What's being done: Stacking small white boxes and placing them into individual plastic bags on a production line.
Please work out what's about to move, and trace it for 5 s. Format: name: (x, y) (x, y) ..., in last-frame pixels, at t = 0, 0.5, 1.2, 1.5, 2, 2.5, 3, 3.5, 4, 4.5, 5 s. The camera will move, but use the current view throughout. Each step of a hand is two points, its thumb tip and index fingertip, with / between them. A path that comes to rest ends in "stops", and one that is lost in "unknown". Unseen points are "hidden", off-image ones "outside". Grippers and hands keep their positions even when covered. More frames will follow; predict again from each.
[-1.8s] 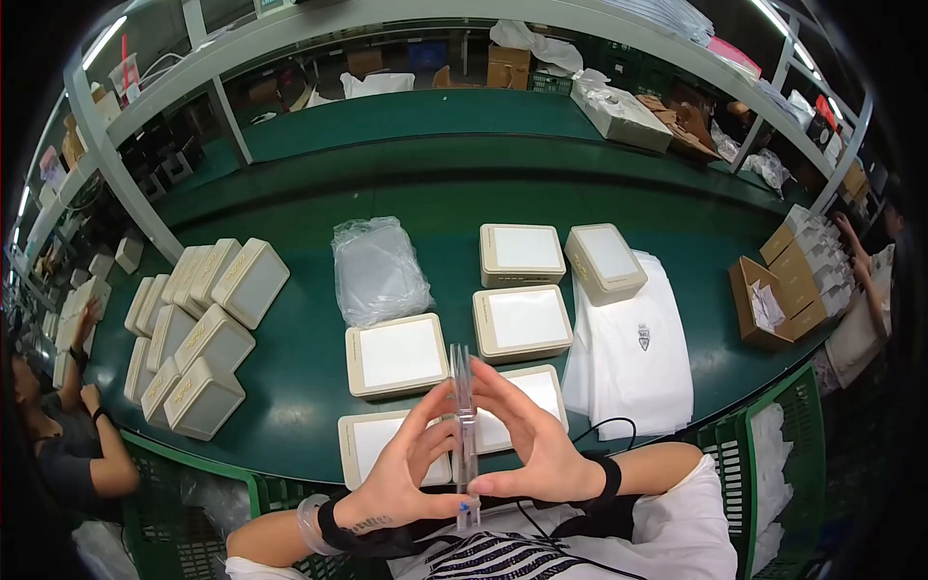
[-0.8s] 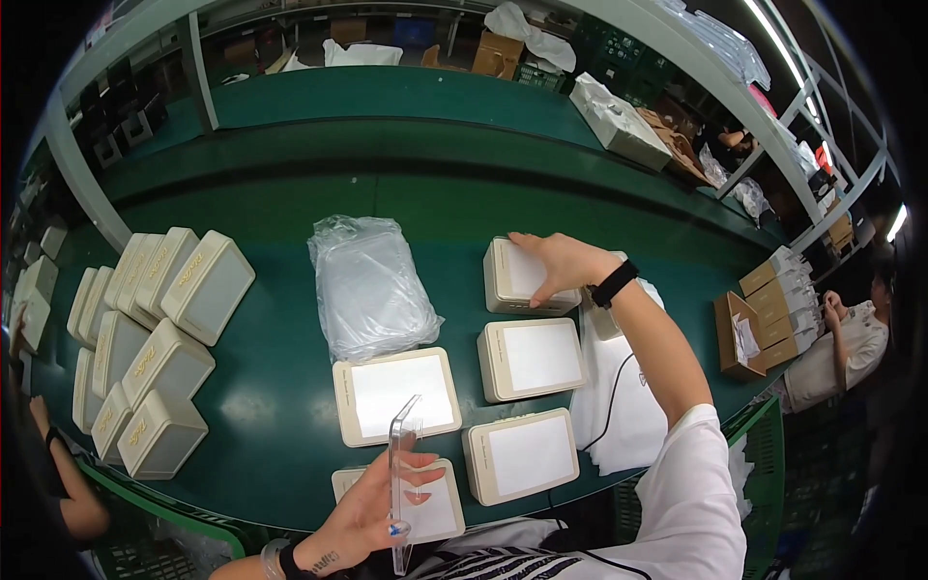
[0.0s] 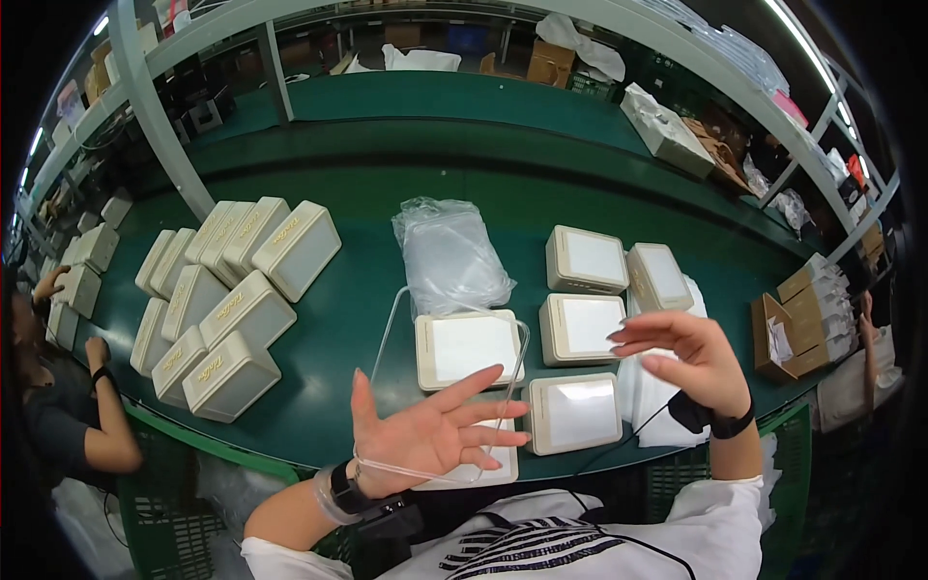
cream box with white face: (583, 328) (583, 328) (583, 328) (583, 328) (583, 328) (583, 328) (583, 328) (583, 328) (584, 334) (579, 328) (602, 245)
clear plastic cover: (439, 389) (427, 421) (604, 314) (586, 318) (584, 326) (593, 326) (592, 325) (588, 328) (587, 330) (583, 323) (606, 238)
left hand: (342, 364)/(495, 373) (376, 435)/(470, 355) (473, 420)/(467, 375) (516, 379)/(516, 321) (543, 363)/(531, 288) (550, 374)/(543, 294) (543, 375)/(541, 292) (539, 382)/(536, 299) (544, 376)/(535, 300) (440, 399)/(450, 383) (389, 421)/(397, 416)
right hand: (647, 356)/(629, 314) (578, 432)/(568, 379) (655, 313)/(636, 299) (627, 299)/(614, 289) (611, 320)/(619, 289) (619, 368)/(613, 290) (620, 370)/(616, 292) (621, 375)/(613, 303) (622, 370)/(609, 303) (584, 357)/(562, 296) (604, 275)/(585, 208)

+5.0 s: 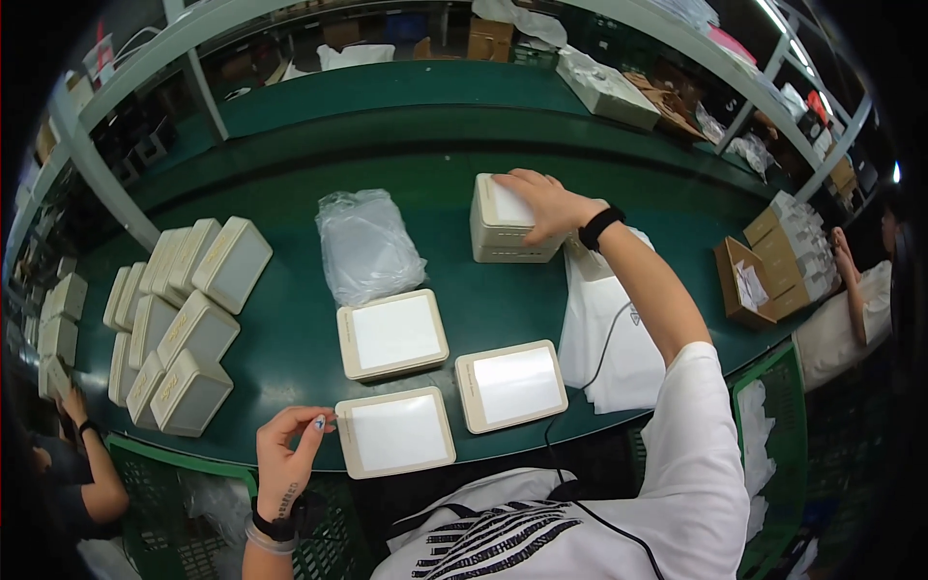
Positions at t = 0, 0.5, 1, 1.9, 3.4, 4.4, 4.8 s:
cream box with white face: (510, 386) (504, 389) (497, 378) (506, 334) stops
left hand: (316, 419)/(324, 412) (332, 428)/(336, 416) (344, 411)/(349, 401) (339, 426)/(338, 406) (391, 435)/(370, 359) (302, 268)/(290, 265) (324, 249)/(315, 260)
right hand: (527, 238)/(495, 172) (526, 429)/(491, 374) (546, 409)/(506, 340) (613, 525)/(569, 522) (390, 335)/(371, 278) (397, 223)/(401, 226) (373, 229)/(385, 235)

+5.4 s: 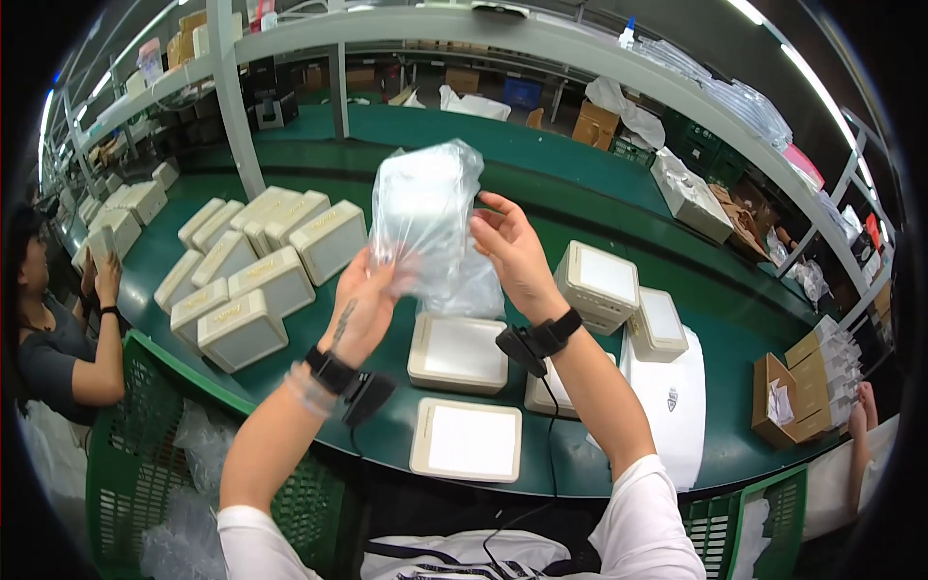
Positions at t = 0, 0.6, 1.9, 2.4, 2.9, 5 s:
clear plastic cover: (426, 210) (423, 275) (502, 276) (428, 320) (470, 297) hidden
clear plastic cover: (426, 210) (429, 275) (501, 276) (427, 320) (449, 306) hidden
thin translucent plastic bag: (425, 217) (418, 292) (195, 529) (207, 447) stops
left hand: (388, 261)/(390, 241) (379, 354)/(423, 343) (156, 514)/(143, 490) (433, 412)/(361, 291) (460, 374)/(415, 262) (446, 472)/(481, 388)
right hand: (466, 226)/(462, 208) (426, 326)/(385, 232) (547, 256)/(542, 237) (492, 294)/(478, 261) (446, 324)/(464, 207) (630, 380)/(610, 391)

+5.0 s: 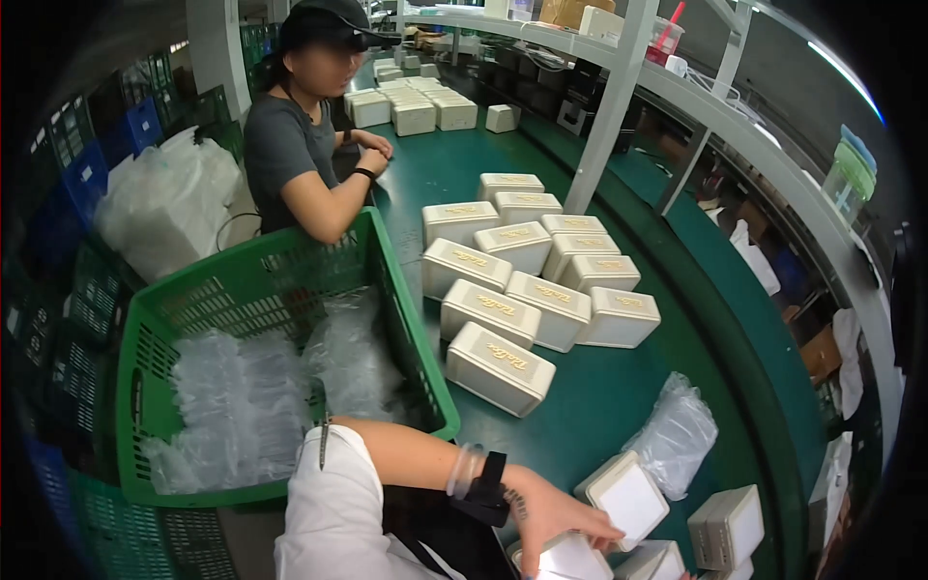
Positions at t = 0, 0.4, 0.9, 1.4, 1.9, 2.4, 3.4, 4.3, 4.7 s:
clear plastic cover: hidden (630, 421) (635, 416) (639, 416) (637, 421) (639, 490) (727, 466) (630, 492) (622, 496)
left hand: (544, 576)/(627, 541) (601, 451)/(644, 436) (600, 434)/(639, 427) (608, 434)/(647, 433) (584, 420)/(641, 451) (568, 392)/(627, 528) (581, 399)/(599, 449) (606, 436)/(604, 447) (588, 464)/(582, 478)
right hand: outside outside/(691, 568) outside/(700, 563) (640, 579)/(686, 538) outside/(671, 541) (649, 572)/(672, 460) (779, 490)/(723, 399) (601, 527)/(650, 468) (587, 528)/(635, 470)

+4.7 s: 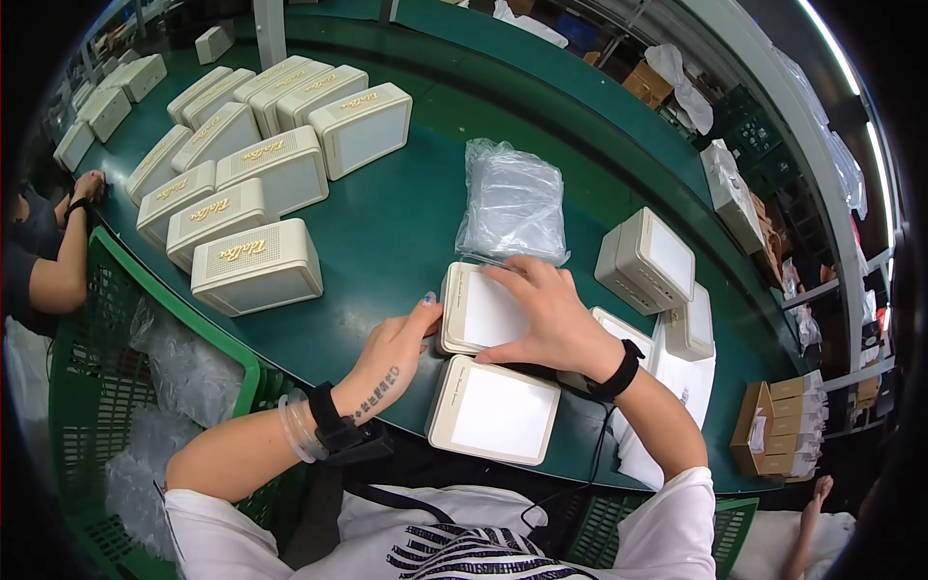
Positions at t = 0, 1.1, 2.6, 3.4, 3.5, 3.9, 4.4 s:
cream box with white face: (613, 342) (613, 342) (613, 342) (613, 342) (613, 342) (610, 358) (702, 225)
cream box with white face: (493, 310) (499, 311) (498, 308) (686, 232) (675, 236) (676, 252) (676, 252)
clear plastic cover: (618, 339) (618, 339) (618, 339) (618, 339) (618, 339) (616, 357) (709, 218)
clear plastic cover: (496, 307) (497, 314) (493, 304) (681, 223) (671, 227) (672, 233) hidden
left hand: (428, 297)/(444, 312) (442, 356)/(451, 268) (434, 334)/(433, 283) (648, 192)/(627, 171) (642, 196)/(617, 181) (596, 337)/(573, 330) (698, 173)/(675, 171)
right hand: (488, 362)/(492, 269) (547, 383)/(525, 298) (524, 356)/(533, 265) (701, 242)/(692, 231) (694, 246)/(692, 239) (618, 382)/(629, 351) (728, 232)/(727, 224)

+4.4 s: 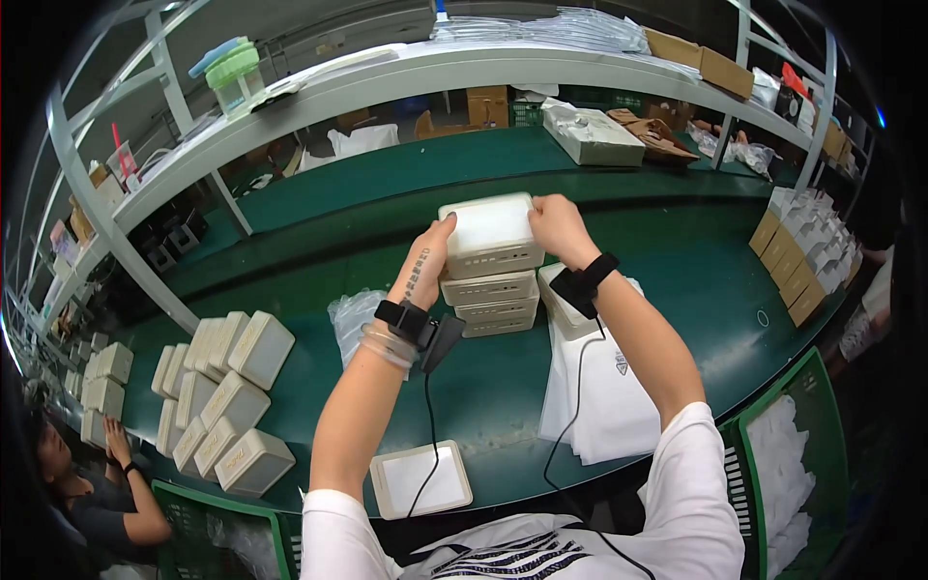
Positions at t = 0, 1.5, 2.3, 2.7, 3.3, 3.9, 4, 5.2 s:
thin translucent plastic bag: (357, 322) (377, 328) (336, 423) (330, 411) (352, 429) (231, 552) (231, 552) hidden
clear plastic cover: hidden hidden (330, 426) (318, 391) (357, 410) (434, 383) (435, 383) (436, 540)
clear plastic cover: hidden hidden (330, 426) (320, 391) (360, 410) (442, 381) (443, 381) (497, 397)
left hand: (439, 212)/(445, 214) (408, 349)/(351, 328) (270, 444)/(349, 424) (305, 465)/(314, 423) (329, 462)/(346, 423) outside/(204, 579) outside (418, 575)/(422, 502)
right hand: (530, 207)/(531, 198) (577, 553)/(567, 519) (368, 443)/(310, 342) (370, 536)/(304, 441) (396, 447)/(372, 302) (433, 429)/(450, 281) (433, 433)/(451, 287) (511, 440)/(518, 345)

